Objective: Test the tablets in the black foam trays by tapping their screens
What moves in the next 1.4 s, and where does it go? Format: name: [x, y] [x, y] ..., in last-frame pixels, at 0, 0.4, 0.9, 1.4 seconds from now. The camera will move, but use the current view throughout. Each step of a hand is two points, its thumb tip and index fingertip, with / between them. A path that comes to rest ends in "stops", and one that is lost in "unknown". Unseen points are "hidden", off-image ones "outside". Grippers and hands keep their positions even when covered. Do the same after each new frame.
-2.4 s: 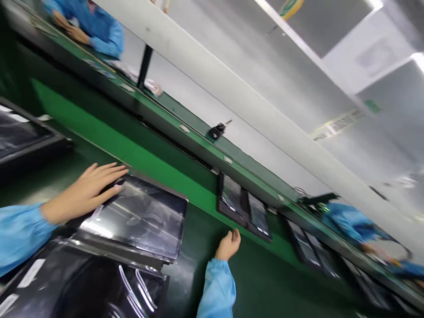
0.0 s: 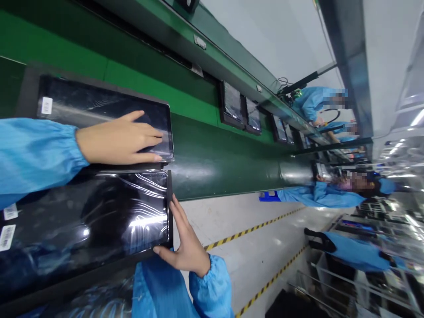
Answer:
black foam tray with two tablets: [93, 170] [90, 169] [101, 167] [90, 170]
left hand: [160, 158]/[162, 144] [111, 99]/[114, 89] [67, 83]/[72, 70] [81, 155]/[96, 158]
right hand: [156, 250]/[171, 201] [161, 239]/[170, 201] [175, 206]/[179, 184] [168, 203]/[165, 187]

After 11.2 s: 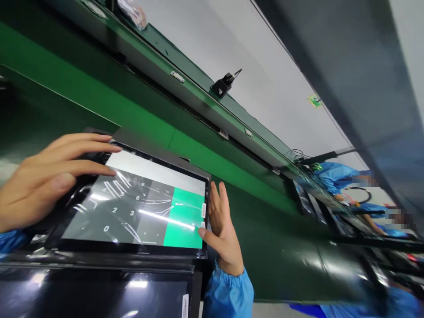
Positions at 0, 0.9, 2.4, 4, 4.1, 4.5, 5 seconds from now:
black foam tray with two tablets: [123, 261] [105, 259] [105, 259] hidden hidden hidden [262, 176]
black foam tray with two tablets: hidden hidden hidden [74, 258] [80, 254] [98, 240] [111, 231]
left hand: [73, 171]/[112, 171] [45, 138]/[85, 141] [57, 172]/[106, 165] [105, 267]/[136, 239] unknown
right hand: [197, 224]/[221, 184] [195, 222]/[221, 183] outside unknown

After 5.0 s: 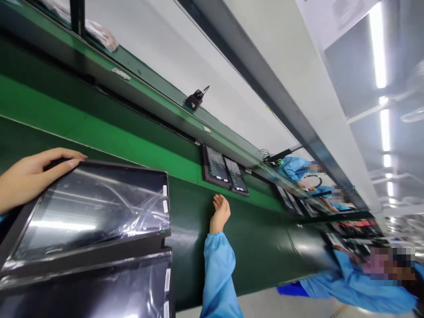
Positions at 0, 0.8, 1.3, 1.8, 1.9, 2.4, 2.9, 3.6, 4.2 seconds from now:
black foam tray with two tablets: [89, 256] [100, 247] [103, 239] [94, 249] [94, 249] [94, 249] [94, 249] [94, 249] [99, 248]
left hand: [74, 159]/[83, 155] [74, 159]/[85, 154] [71, 154]/[83, 152] outside/[37, 219] outside outside/[44, 274] outside/[30, 223] outside [62, 160]/[62, 143]
right hand: [226, 196]/[219, 192] outside/[35, 264] [108, 237]/[106, 213] [179, 178]/[178, 177] [179, 186]/[181, 184] [187, 189]/[181, 192] [189, 191]/[180, 192] [186, 193]/[177, 189] [159, 195]/[168, 169]

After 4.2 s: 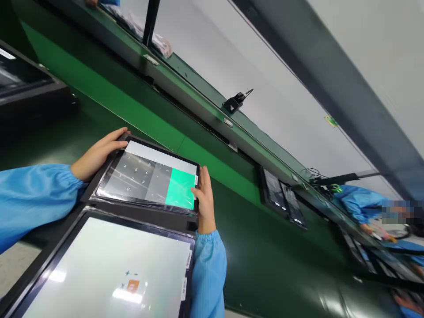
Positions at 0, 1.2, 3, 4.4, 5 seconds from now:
black foam tray with two tablets: [140, 215] [139, 214] [126, 219] stops
left hand: [129, 139]/[129, 127] [133, 151]/[127, 124] [41, 275]/[59, 232] [27, 244]/[68, 214] [87, 205]/[116, 188]
right hand: [191, 186]/[202, 165] [194, 189]/[202, 170] [173, 296]/[201, 255] [176, 291]/[198, 254] outside

